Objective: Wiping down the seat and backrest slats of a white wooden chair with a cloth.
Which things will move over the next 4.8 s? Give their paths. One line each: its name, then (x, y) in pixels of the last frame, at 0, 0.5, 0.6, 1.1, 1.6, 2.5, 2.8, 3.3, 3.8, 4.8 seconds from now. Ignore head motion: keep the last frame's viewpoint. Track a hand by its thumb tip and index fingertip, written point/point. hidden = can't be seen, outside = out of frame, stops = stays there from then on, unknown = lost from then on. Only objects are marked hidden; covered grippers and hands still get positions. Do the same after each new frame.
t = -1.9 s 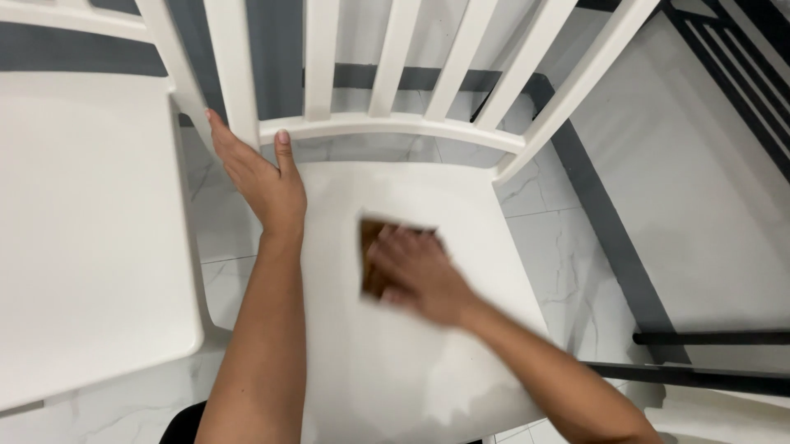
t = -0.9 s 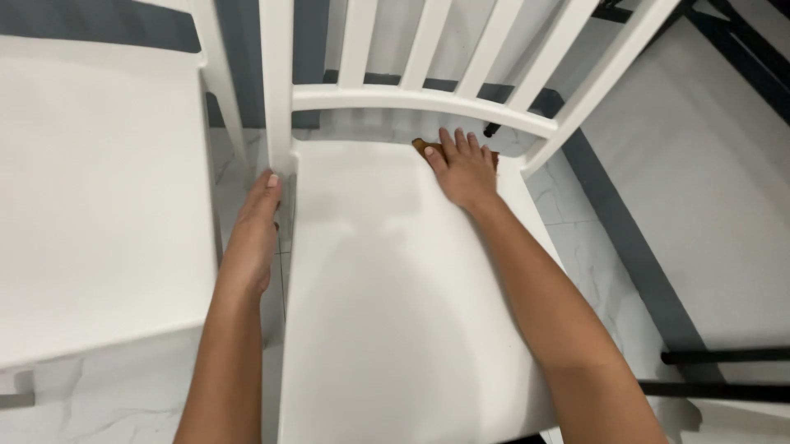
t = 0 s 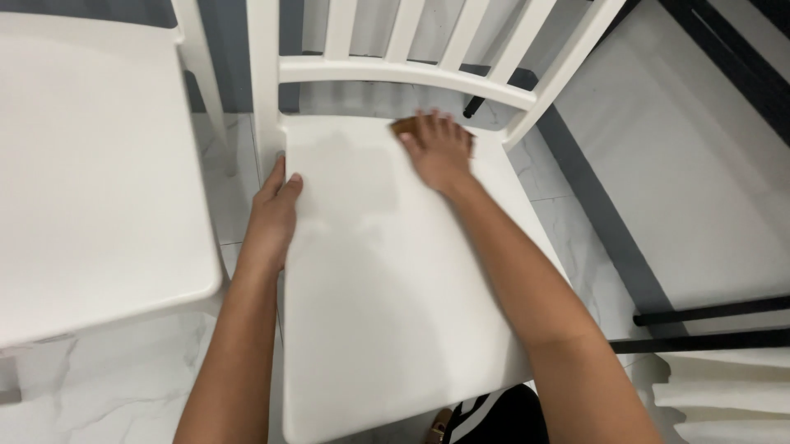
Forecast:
brown folded cloth: (431, 133) (405, 239) (459, 184) (302, 335) (477, 277) (453, 279) (509, 259) (505, 274) (443, 280) (490, 269)
left hand: (296, 175)/(284, 159) (293, 160)/(283, 149) (291, 158)/(282, 148) (295, 169)/(279, 150) (291, 147)/(283, 138) (315, 174)/(285, 143) (322, 183)/(271, 152) (351, 191)/(290, 148) (345, 194)/(279, 152) (310, 182)/(292, 155)
right hand: (399, 134)/(416, 110) (391, 282)/(371, 234) (441, 216)/(441, 173) (294, 401)/(263, 330) (453, 334)/(467, 269) (428, 328)/(445, 271) (496, 304)/(498, 255) (497, 314)/(497, 271) (425, 325)/(425, 273) (479, 310)/(489, 256)

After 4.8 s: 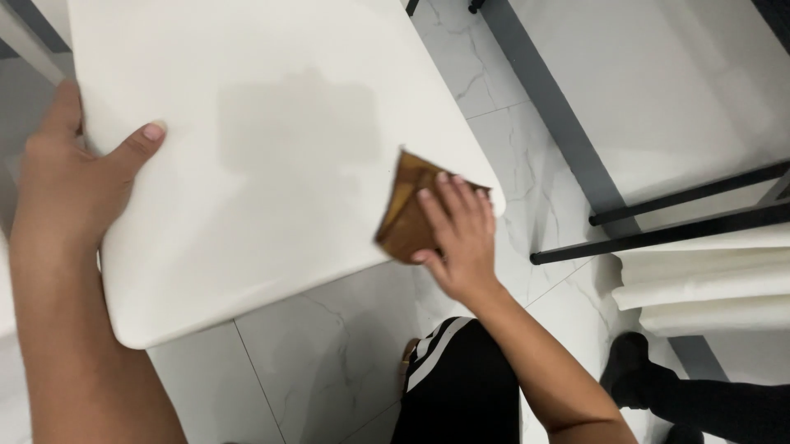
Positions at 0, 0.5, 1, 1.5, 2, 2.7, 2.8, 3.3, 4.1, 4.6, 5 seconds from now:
brown folded cloth: (427, 207) (469, 232) (481, 182) (482, 218) (350, 236) (417, 167) (432, 144) (183, 155) (319, 206) (292, 76) outside
left hand: (154, 130)/(119, 92) (209, 158)/(150, 108) (210, 161)/(149, 106) (213, 154)/(155, 105) (206, 161)/(147, 108) (122, 142)/(113, 103) (128, 135)/(116, 99) (42, 107)/(69, 83) (134, 120)/(116, 93) (126, 100)/(75, 57) (251, 181)/(231, 115)
right hand: (418, 258)/(426, 192) (474, 226)/(465, 199) (489, 190)/(487, 157) (459, 222)/(502, 195) (326, 283)/(312, 241) (413, 210)/(408, 153) (425, 168)/(427, 122) (176, 210)/(148, 142) (313, 255)/(307, 187) (266, 106)/(267, 52) (202, 26)/outside

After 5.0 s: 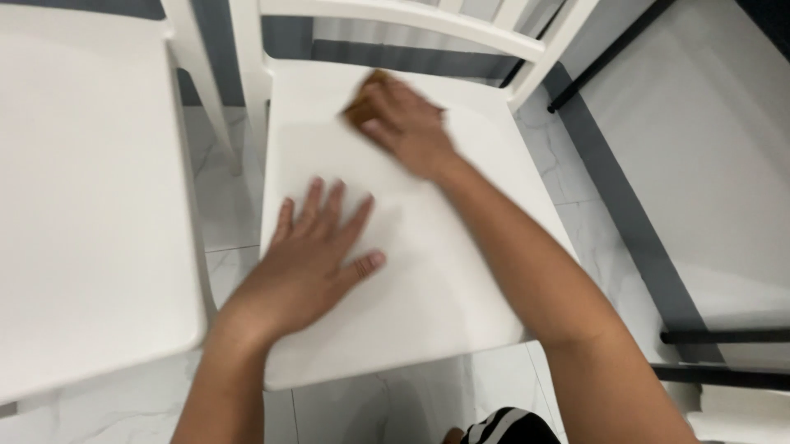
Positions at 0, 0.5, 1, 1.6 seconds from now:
brown folded cloth: (385, 105) (335, 72) (485, 105) (469, 139)
left hand: (381, 256)/(371, 196) (379, 277)/(340, 188) (372, 276)/(336, 190) (368, 231)/(328, 170)
right hand: (361, 123)/(359, 98) (299, 68)/(316, 43) (478, 103)/(490, 82) (442, 143)/(459, 113)

